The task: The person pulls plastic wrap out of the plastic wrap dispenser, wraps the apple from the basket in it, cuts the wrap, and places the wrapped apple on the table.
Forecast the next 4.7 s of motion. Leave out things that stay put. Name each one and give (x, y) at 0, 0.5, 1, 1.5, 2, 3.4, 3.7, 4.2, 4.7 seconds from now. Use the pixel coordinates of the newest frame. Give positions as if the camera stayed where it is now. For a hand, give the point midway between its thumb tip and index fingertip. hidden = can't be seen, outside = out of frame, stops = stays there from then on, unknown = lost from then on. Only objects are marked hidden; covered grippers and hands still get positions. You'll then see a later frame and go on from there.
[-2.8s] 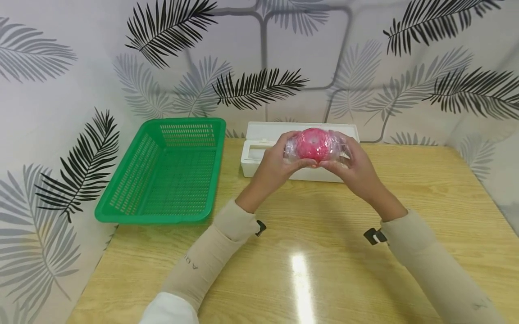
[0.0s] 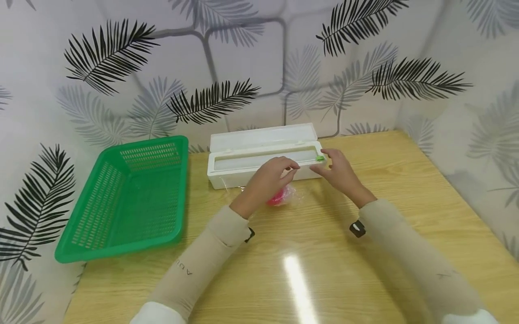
left hand: (296, 170) (315, 161) (320, 161) (318, 159) (318, 159) (305, 158) (304, 158) (298, 158) (290, 159)

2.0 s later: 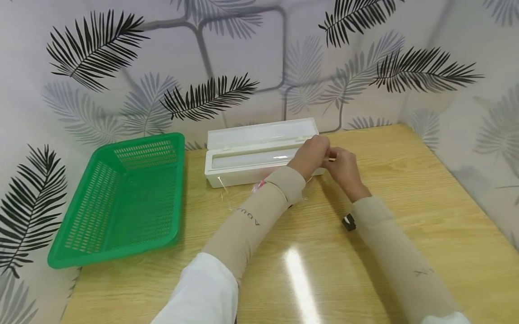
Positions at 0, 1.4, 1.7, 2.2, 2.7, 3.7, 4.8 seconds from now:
left hand: (320, 157) (307, 156) (305, 156) (299, 156) (291, 157) (271, 160) (241, 164)

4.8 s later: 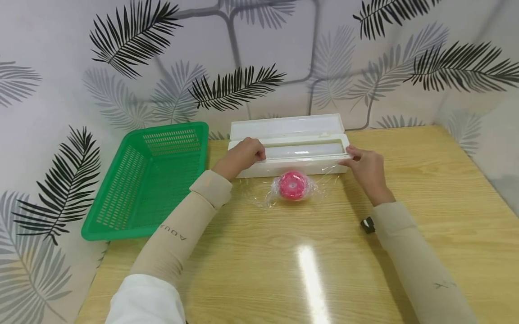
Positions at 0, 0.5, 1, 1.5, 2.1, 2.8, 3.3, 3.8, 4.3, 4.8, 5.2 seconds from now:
red apple: (293, 185) (293, 185) (293, 185) (293, 185) (293, 185) (293, 185) (293, 185) (293, 185) (294, 201) (294, 205) (294, 209)
clear plastic wrap sheet: (291, 183) (291, 183) (291, 183) (291, 183) (291, 183) (291, 183) (292, 181) (291, 186) (293, 191) (295, 199) (294, 207)
left hand: (263, 159) (257, 159) (247, 159) (241, 159) (234, 161) (258, 162) (258, 167) (258, 174) (254, 174) (251, 186) (249, 208)
right hand: (338, 155) (337, 155) (338, 156) (338, 155) (337, 155) (337, 156) (328, 165) (323, 171) (331, 164) (337, 170) (342, 192)

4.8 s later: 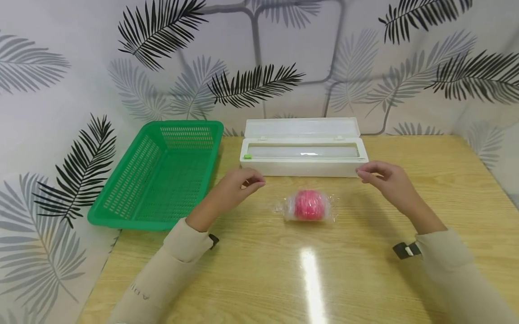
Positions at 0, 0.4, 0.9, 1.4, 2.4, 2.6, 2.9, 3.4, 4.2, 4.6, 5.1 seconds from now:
red apple: (309, 205) (309, 210) (309, 220) (312, 227) (312, 227) (312, 227) (312, 228) (313, 228) (315, 222) (315, 206) (316, 195)
clear plastic wrap sheet: (309, 200) (309, 208) (309, 220) (311, 228) (311, 229) (311, 229) (312, 228) (315, 228) (315, 222) (316, 206) (317, 194)
left hand: (265, 184) (263, 206) (263, 232) (267, 243) (265, 227) (279, 216) (302, 220) (309, 224) (311, 220) (308, 202) (309, 182)
right hand: (352, 173) (356, 196) (357, 221) (355, 235) (355, 221) (346, 210) (323, 217) (318, 219) (319, 216) (323, 200) (326, 181)

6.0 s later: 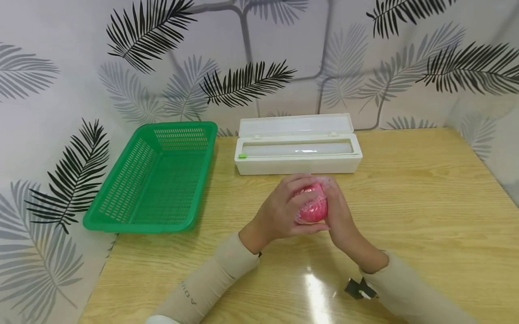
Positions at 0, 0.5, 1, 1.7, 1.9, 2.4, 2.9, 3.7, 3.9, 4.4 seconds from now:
red apple: (311, 202) (311, 202) (307, 199) (297, 207) (296, 207) (300, 204) (312, 203) (301, 207) (301, 207) (309, 199)
clear plastic wrap sheet: (311, 201) (311, 201) (306, 199) (297, 207) (296, 207) (300, 204) (311, 203) (300, 207) (300, 207) (308, 199)
left hand: (318, 206) (318, 200) (308, 194) (299, 184) (298, 185) (301, 181) (311, 200) (295, 188) (292, 189) (298, 183)
right hand: (314, 179) (314, 177) (312, 178) (304, 191) (306, 192) (308, 187) (316, 178) (305, 187) (304, 193) (312, 186)

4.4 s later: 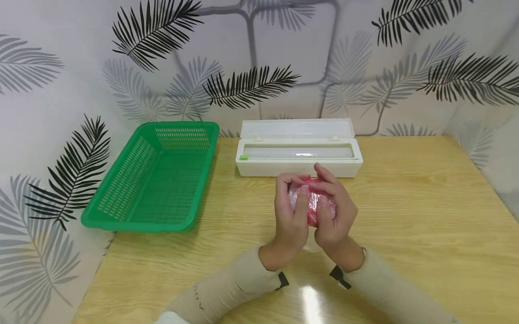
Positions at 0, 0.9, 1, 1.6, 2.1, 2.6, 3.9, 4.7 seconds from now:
left hand: (301, 186) (319, 200) (318, 200) (307, 182) (307, 184) (312, 182) (313, 179) (315, 191)
right hand: (316, 189) (326, 183) (326, 183) (320, 190) (319, 192) (324, 189) (318, 205) (327, 197)

